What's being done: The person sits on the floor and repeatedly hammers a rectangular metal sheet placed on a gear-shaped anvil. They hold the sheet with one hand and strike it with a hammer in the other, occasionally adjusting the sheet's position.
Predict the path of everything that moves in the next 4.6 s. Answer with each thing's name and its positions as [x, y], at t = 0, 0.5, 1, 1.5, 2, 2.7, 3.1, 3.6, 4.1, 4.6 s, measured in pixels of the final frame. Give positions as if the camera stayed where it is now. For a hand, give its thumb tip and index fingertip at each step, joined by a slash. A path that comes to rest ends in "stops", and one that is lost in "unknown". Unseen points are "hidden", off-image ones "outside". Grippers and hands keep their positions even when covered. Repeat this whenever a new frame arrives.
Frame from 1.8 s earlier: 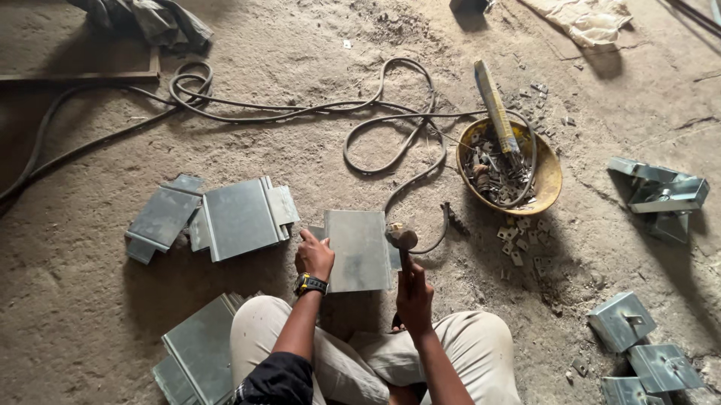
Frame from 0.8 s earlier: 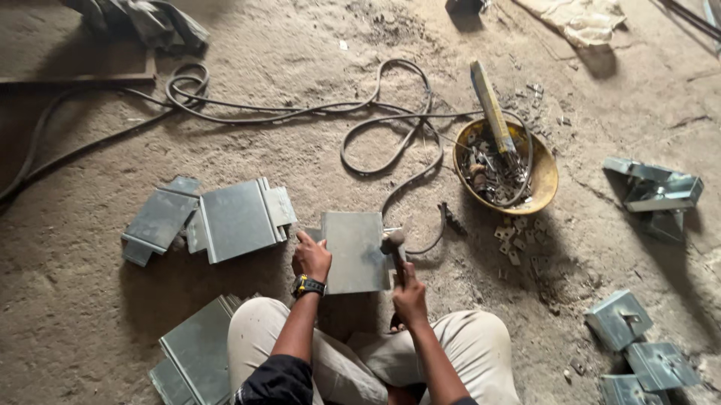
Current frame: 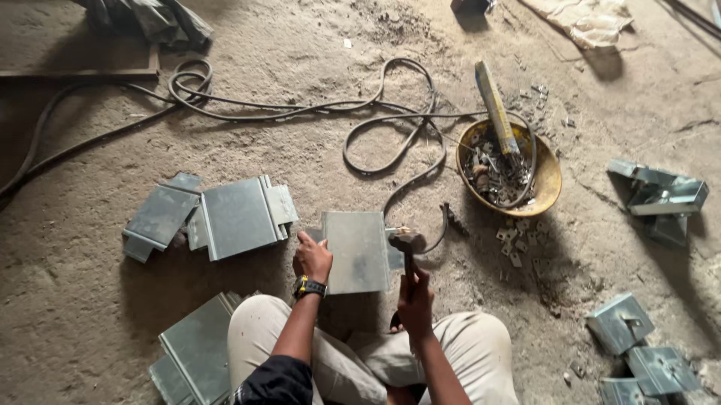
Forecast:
flat metal sheet with side tabs: [356, 252] [356, 256] [359, 262] [359, 261] [358, 267] [357, 267] [359, 266] [355, 268] stops
hammer with wooden handle: [408, 261] [425, 249] [419, 252] [413, 248] [416, 243] [401, 256] [401, 253] [405, 242] [402, 237] [406, 242]
left hand: [324, 239]/[306, 239] [325, 245]/[305, 243] [326, 250]/[307, 247] [325, 251]/[307, 249] [325, 252]/[306, 250] [324, 253]/[305, 253] stops
right hand: [403, 277]/[408, 263] [416, 266]/[424, 256] [410, 270]/[417, 259] [405, 264]/[411, 254] [409, 263]/[414, 251] [401, 274]/[400, 263] [401, 268]/[402, 262] [403, 261]/[407, 250] [400, 255]/[402, 247] [405, 261]/[407, 251]

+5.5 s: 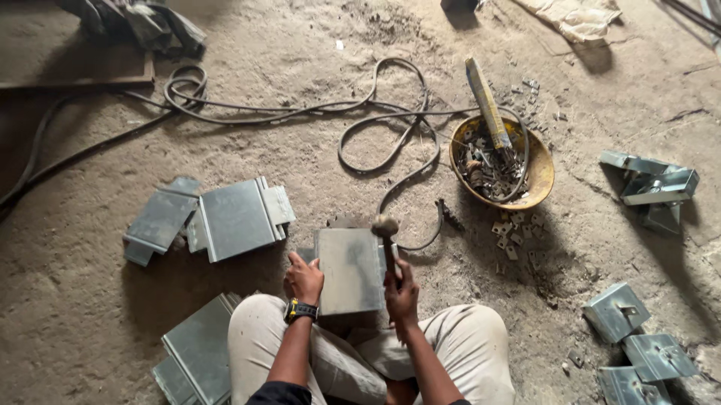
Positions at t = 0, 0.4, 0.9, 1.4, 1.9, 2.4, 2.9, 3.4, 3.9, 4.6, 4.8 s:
flat metal sheet with side tabs: [349, 270] [346, 267] [336, 260] [335, 248] [335, 240] stops
hammer with wooden handle: [389, 250] [392, 248] [396, 251] [393, 251] [401, 249] [418, 249] [415, 253] [403, 259] [398, 261] [399, 261] [406, 253]
left hand: [316, 260]/[297, 262] [311, 257]/[289, 252] [304, 249]/[283, 245] [305, 236]/[285, 233] [305, 227]/[288, 225] [305, 222]/[288, 219] stops
right hand: [391, 273]/[392, 259] [398, 272]/[398, 257] [402, 269]/[402, 255] [399, 271]/[400, 256] [404, 270]/[404, 260] [411, 272]/[415, 264] [412, 275]/[415, 266] [407, 279]/[408, 269] [407, 278]/[406, 271] [406, 278]/[406, 269] [410, 278]/[411, 267]

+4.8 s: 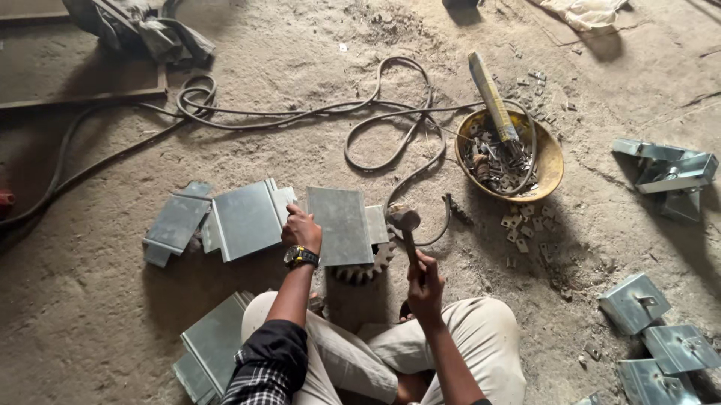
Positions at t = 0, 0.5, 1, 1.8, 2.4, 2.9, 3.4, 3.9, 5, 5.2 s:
flat metal sheet with side tabs: [340, 227] [340, 227] [338, 233] [340, 236] [343, 248] [342, 253] [367, 203] [356, 235] [359, 258] [359, 261]
hammer with wooden handle: [409, 242] [401, 245] [399, 243] [399, 251] [410, 240] [397, 245] [463, 243] [448, 248] [411, 231] [431, 224]
left hand: [311, 216]/[295, 212] [311, 215]/[296, 213] [309, 223]/[293, 221] [311, 221]/[297, 217] [313, 233]/[296, 228] [310, 239]/[294, 235] [327, 237]/[328, 225] [315, 253]/[306, 240] [335, 255]/[310, 256] [335, 257]/[308, 260]
right hand: [413, 267]/[414, 256] [406, 263]/[406, 253] [409, 263]/[409, 254] [406, 271]/[405, 265] [412, 265]/[413, 258] [407, 264]/[406, 256] [460, 262]/[465, 258] [446, 265]/[450, 261] [414, 261]/[417, 257] [419, 250]/[420, 248]

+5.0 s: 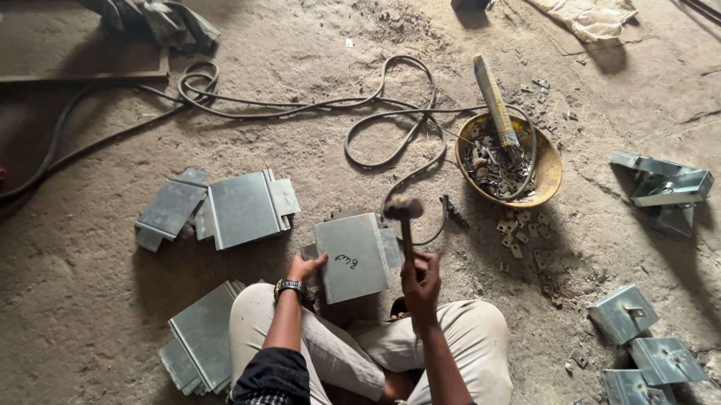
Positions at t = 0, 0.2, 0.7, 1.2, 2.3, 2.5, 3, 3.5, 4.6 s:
flat metal sheet with side tabs: [354, 258] [354, 261] [354, 253] [354, 249] [349, 237] [351, 239] [353, 252] stops
hammer with wooden handle: [407, 233] [427, 227] [437, 216] [423, 232] [414, 245] [407, 265] [391, 269] stops
left hand: [330, 253]/[305, 252] [329, 254]/[303, 256] [331, 248]/[304, 252] [330, 239]/[303, 246] [325, 226]/[301, 229] [327, 232]/[309, 232] [334, 242]/[301, 240] stops
right hand: [408, 263]/[411, 259] [413, 252]/[414, 250] [418, 262]/[412, 261] [421, 272]/[414, 282] [411, 277]/[407, 287] [402, 281]/[400, 281] [391, 282]/[391, 279] stops

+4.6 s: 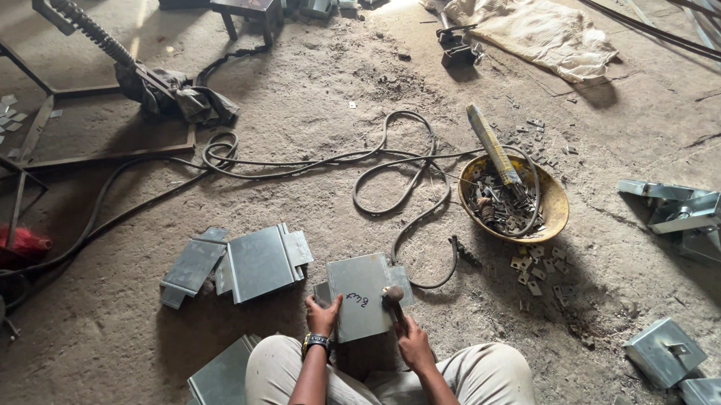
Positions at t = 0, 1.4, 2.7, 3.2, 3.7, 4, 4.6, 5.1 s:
flat metal sheet with side tabs: [363, 296] [357, 288] [358, 285] [358, 289] [360, 283] [356, 283] [359, 284] [342, 291]
hammer with wooden handle: [398, 311] [404, 312] [406, 310] [414, 291] [413, 306] [404, 302] [401, 306] [372, 321]
left hand: [344, 291]/[312, 290] [338, 285]/[308, 282] [371, 318]/[361, 265] [373, 317]/[361, 267] [374, 313]/[364, 266] [373, 312]/[362, 266] [372, 311]/[360, 269] [357, 277]/[357, 250]
right hand: [402, 328]/[399, 322] [403, 320]/[405, 322] [403, 320]/[404, 321] [405, 297]/[405, 299] [412, 316]/[411, 322] [408, 317]/[406, 322] [402, 325]/[401, 318] [371, 332]/[380, 332]

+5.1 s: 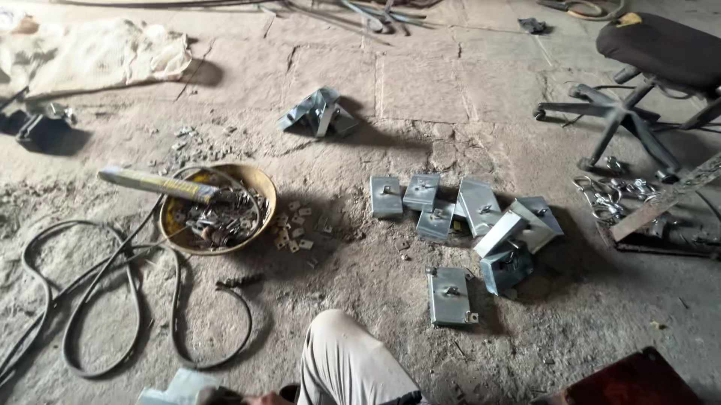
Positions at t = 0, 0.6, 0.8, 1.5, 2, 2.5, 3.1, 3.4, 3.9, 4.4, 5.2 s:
flat metal sheet with side tabs: [180, 390] [180, 358] [184, 363] [188, 368] [184, 368] [182, 363] [184, 364] [182, 362] [177, 360] [185, 363] [208, 369]
hammer with wooden handle: [225, 398] [241, 349] [241, 351] [247, 321] [252, 323] [243, 324] [262, 329] [246, 342] [252, 332] [261, 332] [245, 328]
left hand: [187, 361]/[164, 335] [221, 373]/[184, 346] [221, 375]/[185, 348] [210, 377]/[185, 354] [217, 372]/[182, 346] [184, 360]/[181, 347] [183, 361]/[181, 347] [181, 361]/[178, 346] [182, 364]/[177, 346] [219, 369]/[179, 347] [186, 387]/[134, 402]
right hand: outside/[243, 397] [251, 362]/[248, 349] [250, 367]/[250, 355] [238, 338]/[240, 335] [254, 342]/[261, 348] [252, 343]/[259, 351] [264, 354]/[270, 360] [263, 358]/[263, 364] [267, 353]/[269, 360] [271, 349]/[270, 357] [257, 344]/[257, 356]

